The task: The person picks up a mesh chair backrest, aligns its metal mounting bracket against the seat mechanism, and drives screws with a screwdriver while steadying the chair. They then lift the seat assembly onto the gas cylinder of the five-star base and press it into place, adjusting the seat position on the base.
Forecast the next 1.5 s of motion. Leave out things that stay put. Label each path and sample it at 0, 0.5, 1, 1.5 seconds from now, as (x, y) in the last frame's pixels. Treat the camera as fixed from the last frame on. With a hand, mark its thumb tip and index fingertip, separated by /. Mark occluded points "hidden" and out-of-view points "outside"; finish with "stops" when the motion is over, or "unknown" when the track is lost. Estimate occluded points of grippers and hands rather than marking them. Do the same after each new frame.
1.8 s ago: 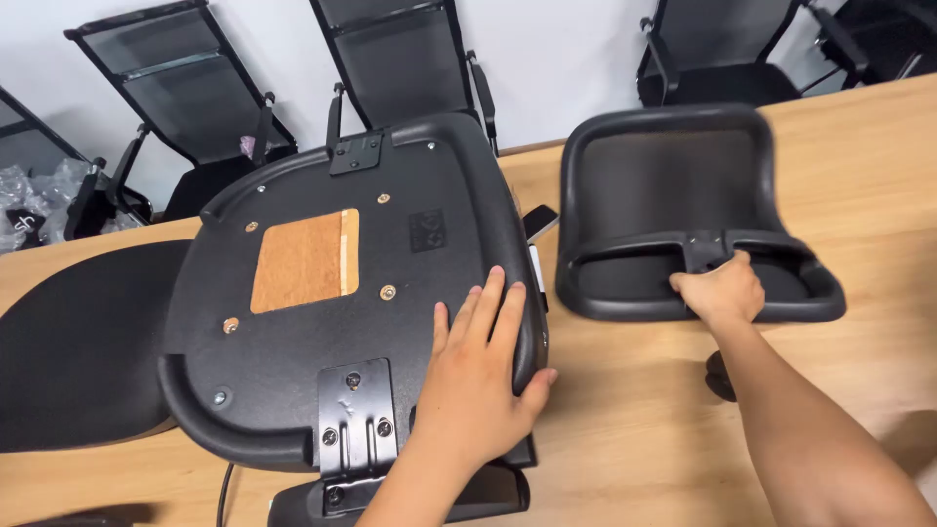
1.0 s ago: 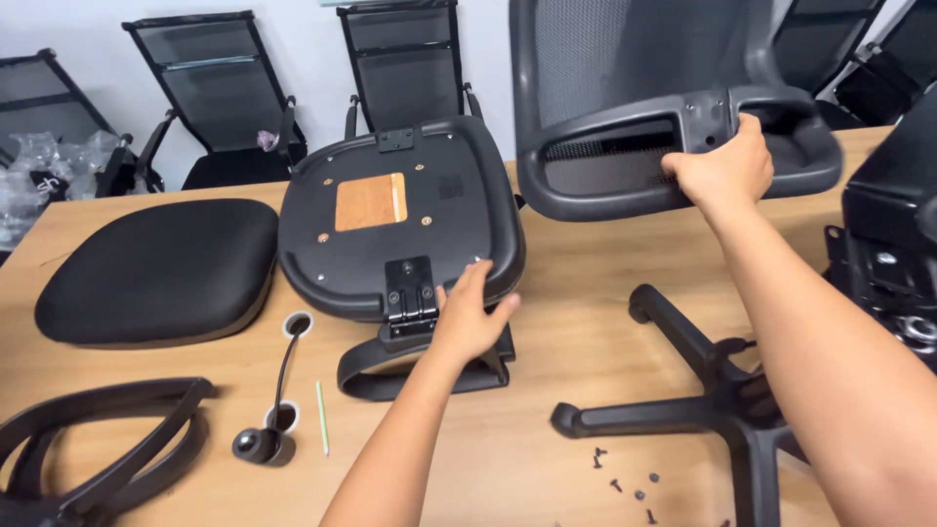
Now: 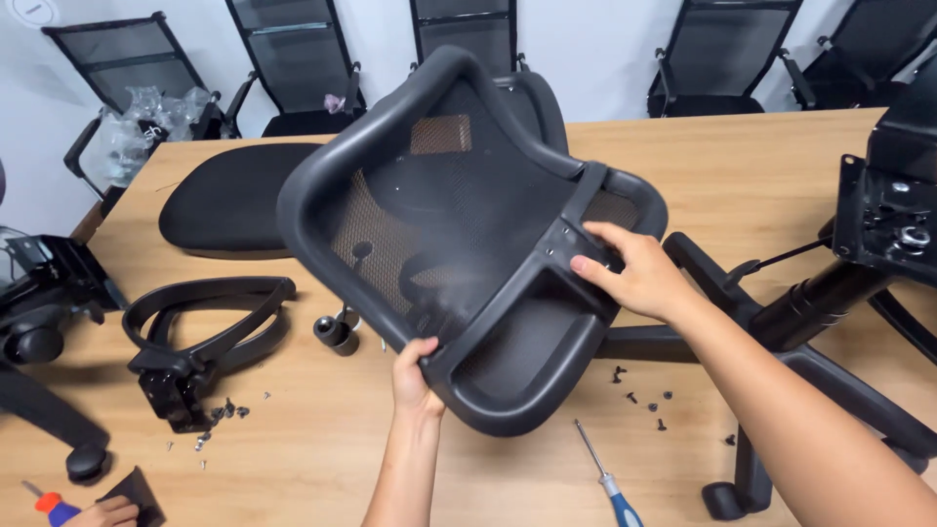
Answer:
black mesh chair backrest: (461, 242) (413, 301) (397, 358) (368, 373)
left hand: (432, 340)/(446, 319) (395, 416)/(403, 388) (382, 478)/(411, 465) (358, 503)/(385, 478)
right hand: (575, 264)/(584, 229) (726, 269)/(750, 285) (831, 286)/(892, 293) (823, 278)/(841, 267)

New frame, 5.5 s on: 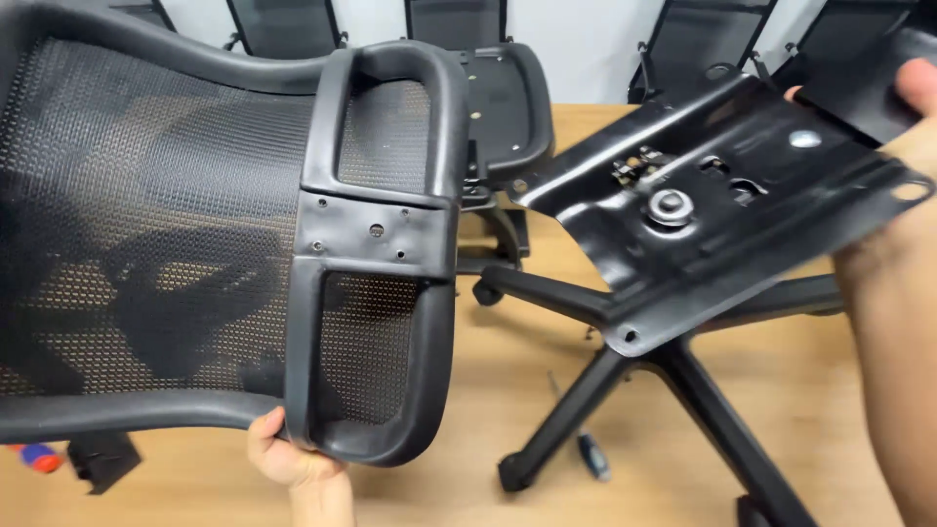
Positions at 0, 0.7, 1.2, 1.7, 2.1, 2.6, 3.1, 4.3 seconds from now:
black mesh chair backrest: (205, 234) (35, 315) (64, 298) (30, 290) (70, 188) (288, 106) (345, 38) outside
five-star chair base with seat mechanism and bracket: (681, 278) (414, 373) (423, 348) (427, 349) (446, 362) (446, 362) (463, 363) (465, 360)
left hand: (272, 417)/(297, 393) (137, 464)/(151, 422) (130, 477)/(161, 439) (116, 467)/(147, 427) (177, 356)/(193, 331) (365, 271)/(375, 260) (359, 220)/(376, 202) (212, 180)/(191, 70)
right hand: outside/(914, 82) (597, 234)/(577, 223) (586, 268)/(571, 255) (579, 267)/(563, 268) (718, 264)/(742, 254) (779, 150)/(848, 81) (707, 168)/(728, 94) (746, 193)/(664, 108)

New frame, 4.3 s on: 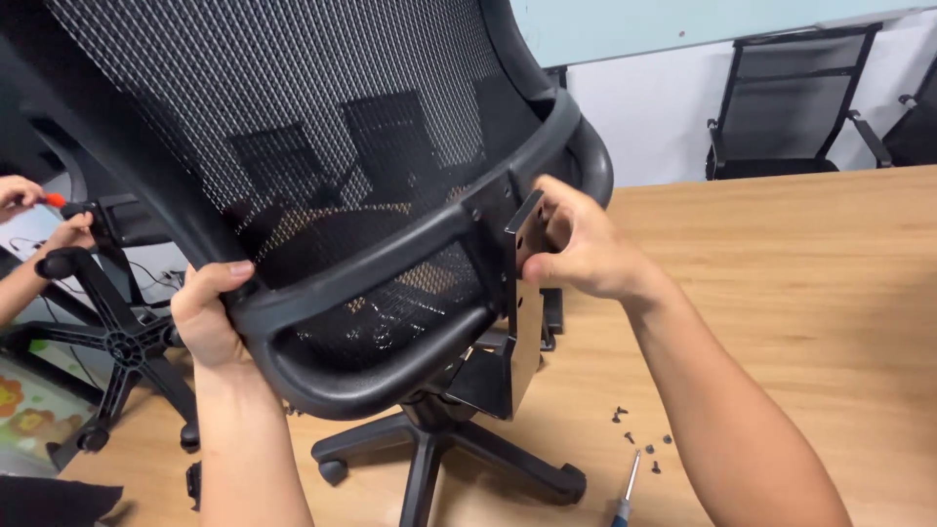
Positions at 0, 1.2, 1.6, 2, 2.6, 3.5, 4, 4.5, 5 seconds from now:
black mesh chair backrest: (322, 154) (348, 123) (338, 112) (323, 84) (321, 95) (303, 102) (308, 146) (311, 171) (313, 173)
five-star chair base with seat mechanism and bracket: (447, 403) (481, 370) (492, 347) (483, 342) (475, 344) (455, 359) (451, 361) (443, 369) (437, 366)
left hand: (234, 269)/(234, 217) (520, 200)/(498, 174) (501, 188)/(494, 169) (500, 199)/(485, 163) (482, 186)/(482, 165) (483, 200)/(470, 169) (464, 182)/(480, 167) (440, 179)/(473, 170) (432, 182)/(462, 171)
right hand: (530, 274)/(512, 215) (509, 211)/(494, 195) (489, 212)/(485, 206) (484, 230)/(483, 184) (479, 244)/(477, 181) (473, 243)/(483, 183) (471, 244)/(490, 180) (464, 247)/(475, 176) (452, 253)/(451, 180)

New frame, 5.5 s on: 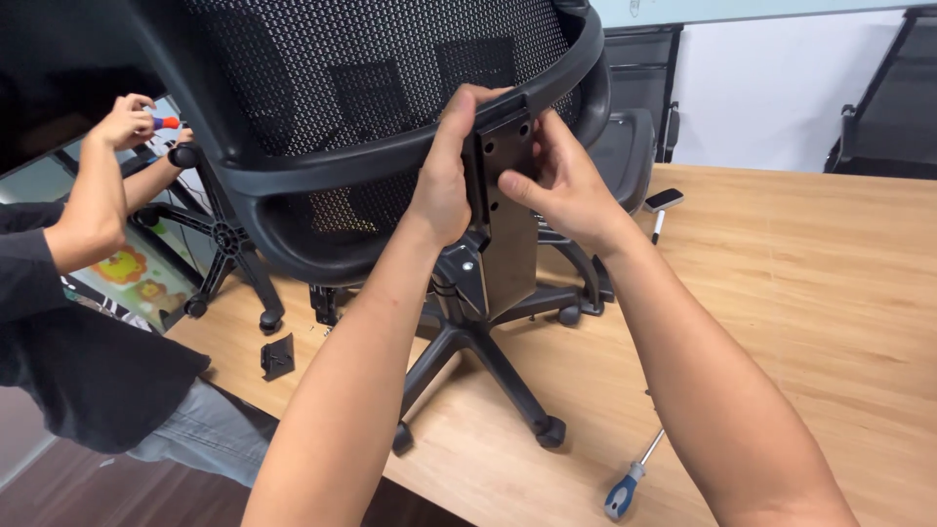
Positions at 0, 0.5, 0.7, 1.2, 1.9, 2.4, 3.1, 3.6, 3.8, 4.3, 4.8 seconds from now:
black mesh chair backrest: (388, 81) (402, 87) (377, 88) (389, 78) (393, 78) (386, 95) (378, 113) (360, 110) (325, 167) (369, 219) (371, 174)
left hand: (464, 100)/(511, 102) (445, 117)/(488, 112) (425, 110)/(477, 102) (459, 112)/(508, 118) (469, 104)/(514, 107) (537, 150)/(527, 106) (500, 155)/(492, 109) (465, 166)/(457, 124) (485, 169)/(480, 133) (513, 176)/(498, 165) (528, 169)/(507, 140)
right hand: (502, 173)/(509, 99) (520, 145)/(488, 129) (512, 142)/(496, 112) (522, 147)/(503, 137) (520, 148)/(509, 127) (526, 141)/(514, 121) (495, 164)/(493, 119) (459, 173)/(461, 145) (530, 190)/(527, 138) (638, 326)/(637, 320) (662, 405)/(656, 397)

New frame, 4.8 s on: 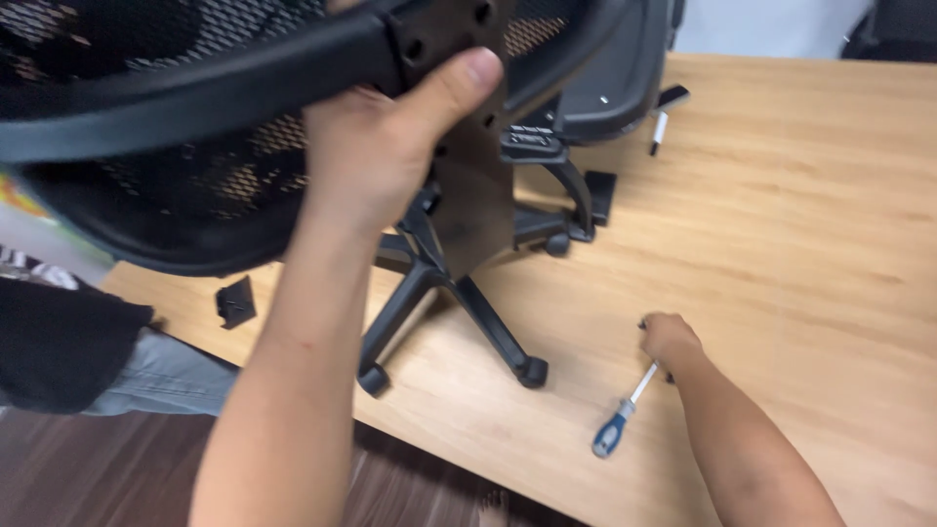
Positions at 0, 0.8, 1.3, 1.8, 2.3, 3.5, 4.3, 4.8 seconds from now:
black mesh chair backrest: (234, 73) hidden hidden hidden outside outside outside outside
small black screw: (658, 366) (658, 366) (670, 366) (650, 299) (534, 67) outside outside hidden
right hand: (649, 339)/(642, 331) (653, 337)/(657, 336) (678, 375)/(670, 365) (656, 292)/(654, 296) (524, 77)/(532, 49) outside outside outside

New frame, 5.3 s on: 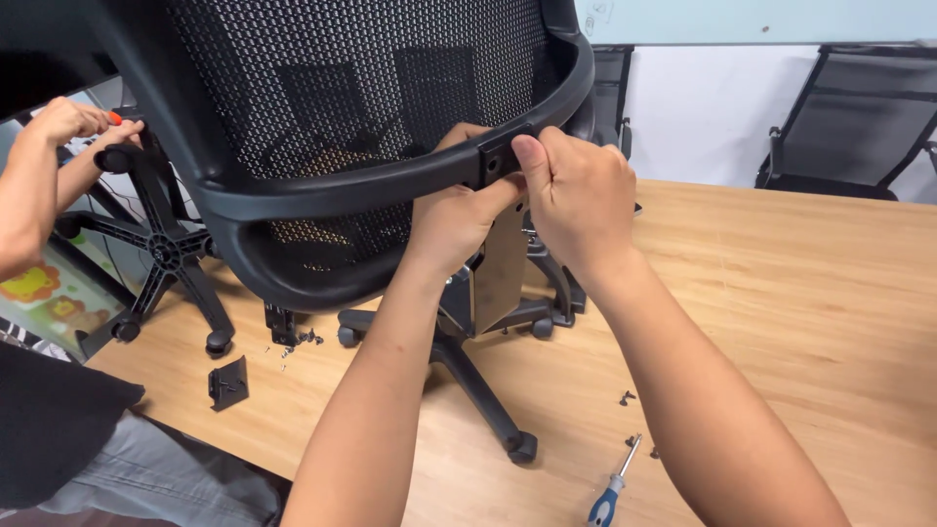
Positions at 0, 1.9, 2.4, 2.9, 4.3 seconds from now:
black mesh chair backrest: (366, 95) hidden hidden (307, 248) (361, 118)
small black screw: (654, 454) (654, 454) (654, 454) (655, 459) (511, 171)

